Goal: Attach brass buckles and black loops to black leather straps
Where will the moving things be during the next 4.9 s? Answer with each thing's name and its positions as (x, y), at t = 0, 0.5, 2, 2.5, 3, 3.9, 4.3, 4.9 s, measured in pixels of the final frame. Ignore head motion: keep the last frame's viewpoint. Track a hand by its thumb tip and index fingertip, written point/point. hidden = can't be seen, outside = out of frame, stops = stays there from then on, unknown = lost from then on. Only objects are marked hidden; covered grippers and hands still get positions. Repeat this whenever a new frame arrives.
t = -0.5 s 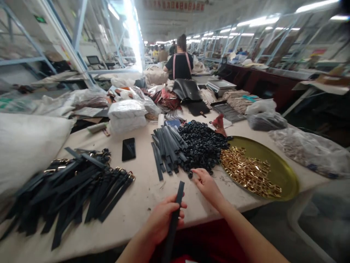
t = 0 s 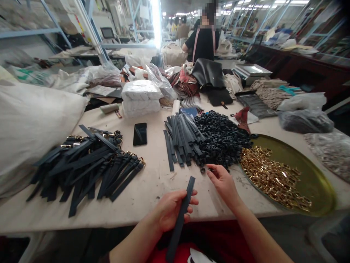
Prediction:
black leather strap: (182, 217) (188, 216) hidden hidden (211, 214) (207, 198) (203, 195) (203, 196)
brass buckle: hidden hidden hidden hidden hidden (251, 173) (217, 200) (215, 198)
small black loop: (207, 168) (214, 193) hidden hidden (216, 211) hidden hidden hidden
left hand: (189, 191)/(196, 194) (200, 201)/(200, 206) unknown
right hand: (207, 172)/(207, 167) (217, 193)/(215, 187) (253, 129)/(242, 126) (239, 151)/(228, 156) (225, 213)/(218, 207) (250, 174)/(251, 177) (220, 203)/(212, 192) (214, 201)/(210, 193)

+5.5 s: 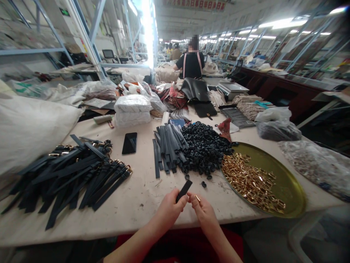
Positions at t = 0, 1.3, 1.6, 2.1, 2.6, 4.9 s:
black leather strap: (178, 198) (182, 213) (183, 214) (184, 213) (182, 214) hidden
brass buckle: (197, 198) (187, 209) (183, 211) (186, 209) (183, 212) hidden
left hand: (188, 197)/(186, 203) (187, 215)/(187, 219) (188, 217)/(186, 223) (190, 215)/(184, 219) (182, 215)/(178, 221) unknown
right hand: (192, 197)/(186, 195) (189, 207)/(189, 207) (193, 209)/(188, 214) (192, 209)/(191, 215) (186, 215)/(189, 218) unknown

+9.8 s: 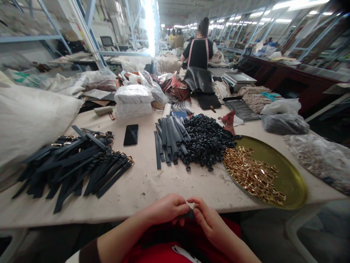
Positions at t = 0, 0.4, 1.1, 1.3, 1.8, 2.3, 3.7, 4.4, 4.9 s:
black leather strap: (189, 214) (188, 211) (175, 193) (175, 194) (181, 190) stops
black leather strap: (157, 150) (157, 150) (154, 150) (146, 160) (174, 195) (171, 210) (193, 200) (192, 197) (188, 192)
small black loop: (210, 169) (210, 169) (210, 169) (210, 169) (210, 169) hidden (193, 199) hidden hidden
left hand: (189, 207)/(185, 223) (188, 215)/(187, 222) (153, 162)/(153, 156) (149, 166)/(147, 157) (185, 200)/(184, 203) (184, 194)/(189, 190) (192, 205)/(196, 191) (192, 195)/(191, 203) (195, 195)/(192, 197)
right hand: (196, 209)/(189, 202) (194, 207)/(188, 200) (199, 183)/(197, 184) (197, 185)/(196, 182) (181, 205)/(177, 208) (208, 174)/(209, 178) (196, 199)/(193, 197) (231, 161)/(232, 163) (196, 199)/(197, 197)

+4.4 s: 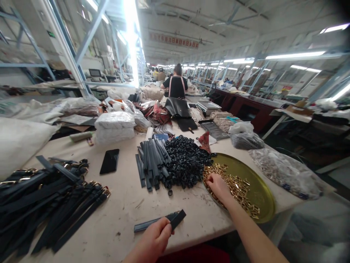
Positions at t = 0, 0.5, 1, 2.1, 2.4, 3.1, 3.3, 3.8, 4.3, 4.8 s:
black leather strap: (168, 229) (163, 223) (161, 222) (162, 226) (158, 222) (162, 235) (162, 234) (162, 233) (161, 234) (160, 238)
brass buckle: hidden (177, 221) (173, 223) (175, 226) (178, 216) (169, 232) (168, 232) (168, 237) (170, 237) (167, 233)
left hand: (171, 225)/(170, 236) (172, 225)/(169, 228) (168, 220)/(167, 232) (169, 230)/(167, 235) (166, 223)/(166, 233) (168, 239)/(168, 243) (169, 234)/(167, 241) (170, 236)/(167, 242) (171, 238)/(167, 245) (169, 237)/(165, 248)
right hand: (208, 181)/(209, 183) (174, 230)/(175, 228) (176, 222)/(176, 217) (173, 230)/(171, 228) (181, 220)/(182, 215) (172, 230)/(170, 227) (171, 231)/(171, 227) (170, 231)/(170, 229) (174, 229)/(171, 232) (170, 235)/(173, 237)

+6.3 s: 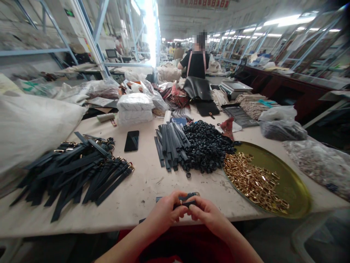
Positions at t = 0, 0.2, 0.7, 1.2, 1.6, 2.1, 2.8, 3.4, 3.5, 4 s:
black leather strap: (178, 207) (174, 198) (178, 192) (180, 199) (181, 203) (180, 205) (180, 211) (184, 216) (184, 217) (186, 220)
brass buckle: (182, 202) hidden hidden hidden (187, 201) (187, 202) (201, 205) (203, 213) (201, 213) (202, 216)
small black loop: (188, 175) (189, 175) (191, 188) (191, 195) (191, 199) (192, 205) (194, 210) (191, 216) (192, 217) hidden
left hand: (186, 210)/(188, 201) (180, 199)/(180, 201) (183, 190)/(182, 194) (187, 199)/(186, 205) (189, 205)/(192, 201) (188, 206)/(186, 200) (183, 218)/(192, 211) (188, 221)/(194, 223) (189, 222)/(195, 221) (191, 224)/(196, 218)
right hand: (190, 202)/(187, 206) (191, 177)/(190, 177) (186, 190)/(191, 193) (196, 194)/(194, 192) (195, 196)/(192, 196) (200, 197)/(192, 203) (195, 204)/(198, 211) (194, 208)/(194, 212) (193, 211)/(194, 215) (194, 214)/(193, 219)

